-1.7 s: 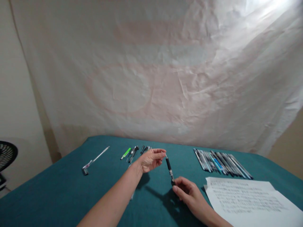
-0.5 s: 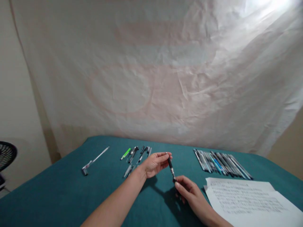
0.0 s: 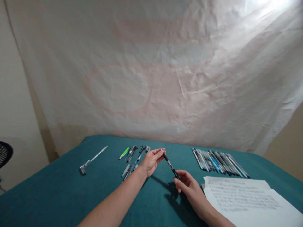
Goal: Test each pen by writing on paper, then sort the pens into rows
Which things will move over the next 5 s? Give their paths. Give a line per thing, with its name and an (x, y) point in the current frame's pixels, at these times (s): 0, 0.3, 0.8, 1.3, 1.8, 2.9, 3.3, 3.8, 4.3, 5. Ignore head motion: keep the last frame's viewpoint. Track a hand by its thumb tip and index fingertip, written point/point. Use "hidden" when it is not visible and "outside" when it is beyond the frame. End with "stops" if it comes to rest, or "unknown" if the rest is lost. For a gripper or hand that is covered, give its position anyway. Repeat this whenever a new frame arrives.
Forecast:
black pen: (172, 168) (173, 167) (174, 167) (175, 167) (174, 167) (175, 167) (175, 167) (173, 167) (174, 167) (175, 163)
right hand: (177, 178)/(175, 174) (180, 176)/(176, 180) (182, 173)/(177, 179) (183, 173)/(178, 180) (182, 174)/(177, 179) (181, 174)/(179, 178) (180, 176)/(179, 176) (180, 175)/(177, 176) (181, 176)/(178, 180) (190, 174)/(181, 163)

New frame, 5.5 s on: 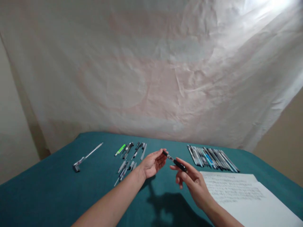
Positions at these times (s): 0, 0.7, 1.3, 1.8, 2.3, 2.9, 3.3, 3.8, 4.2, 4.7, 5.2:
black pen: (174, 161) (249, 175) (272, 198) (271, 199) (271, 199) (271, 199) (271, 199) (273, 200) (278, 199) (233, 210) (201, 192)
left hand: (162, 150)/(165, 150) (212, 223)/(219, 206) unknown
right hand: (182, 172)/(177, 159) (230, 166)/(225, 168) (248, 192)/(250, 199) (250, 194)/(253, 201) (250, 194)/(254, 201) (250, 194)/(254, 201) (251, 195)/(254, 201) (251, 195)/(255, 202) (252, 193)/(257, 202) (222, 193)/(212, 186) (193, 179)/(187, 172)

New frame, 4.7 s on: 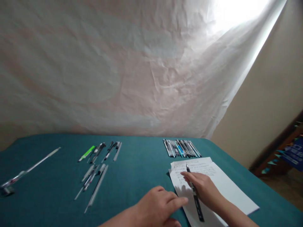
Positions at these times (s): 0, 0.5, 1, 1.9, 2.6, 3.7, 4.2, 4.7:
black pen: (195, 194) (171, 185) (169, 185) (188, 145) (197, 150) (195, 152) stops
left hand: outside/(188, 203) (176, 221)/(177, 196) (175, 215)/(176, 194) (168, 200)/(167, 196) (168, 201)/(166, 198) (96, 174)/(99, 172) unknown
right hand: (188, 181)/(181, 176) (165, 173)/(160, 168) (166, 173)/(159, 163) (187, 144)/(186, 145) (196, 146)/(195, 146) (135, 200)/(129, 203) stops

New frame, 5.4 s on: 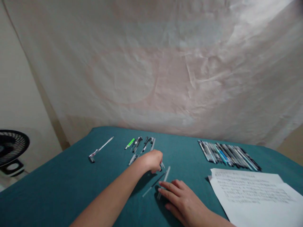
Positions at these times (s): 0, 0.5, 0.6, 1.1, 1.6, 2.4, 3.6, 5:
clear pen barrel: (164, 182) (180, 190) (181, 191) (180, 181) (198, 160) (193, 163) (190, 166) (196, 164)
thin ink refill: (153, 185) (157, 184) (157, 181) (173, 164) (173, 156) (185, 163) hidden hidden
left hand: (159, 172)/(161, 169) (160, 183)/(159, 185) (161, 180)/(160, 183) (174, 165)/(176, 165) (173, 156)/(174, 158) (180, 163)/(180, 163) (175, 165)/(177, 165) (183, 161)/(182, 160)
right hand: (170, 205)/(159, 192) (178, 187)/(178, 187) (180, 186)/(181, 180) (188, 188)/(184, 168) (197, 159)/(197, 160) (194, 163)/(192, 164) (191, 165)/(189, 165) (194, 164)/(191, 161)

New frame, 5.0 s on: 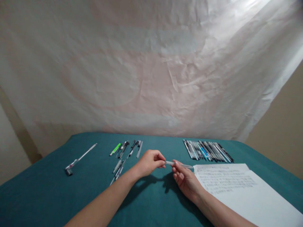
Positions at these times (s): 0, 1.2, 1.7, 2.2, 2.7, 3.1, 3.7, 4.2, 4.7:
clear pen barrel: (179, 165) (179, 166) (178, 166) (178, 166) (179, 166) (180, 165) (180, 164) (179, 162) (197, 154)
left hand: (166, 163)/(165, 162) (170, 169)/(166, 166) (171, 171)/(166, 171) (171, 171)/(165, 172) (172, 168)/(165, 175) (172, 167)/(165, 173) (174, 166)/(166, 170) (174, 165)/(167, 172) (189, 186)/(183, 181)
right hand: (177, 164)/(175, 162) (177, 162)/(176, 166) (177, 162)/(175, 167) (177, 162)/(175, 167) (178, 162)/(175, 166) (179, 161)/(176, 165) (180, 160)/(175, 166) (177, 166)/(176, 155) (189, 153)/(184, 151)

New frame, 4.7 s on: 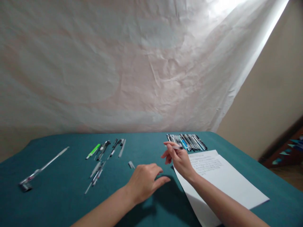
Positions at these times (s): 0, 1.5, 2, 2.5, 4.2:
clear pen barrel: (176, 148) (226, 170) (225, 170) (225, 170) (227, 173)
right hand: (169, 148)/(165, 146) (214, 169)/(216, 173) (214, 169)/(217, 174) (214, 169)/(216, 174) (213, 168)/(211, 168)

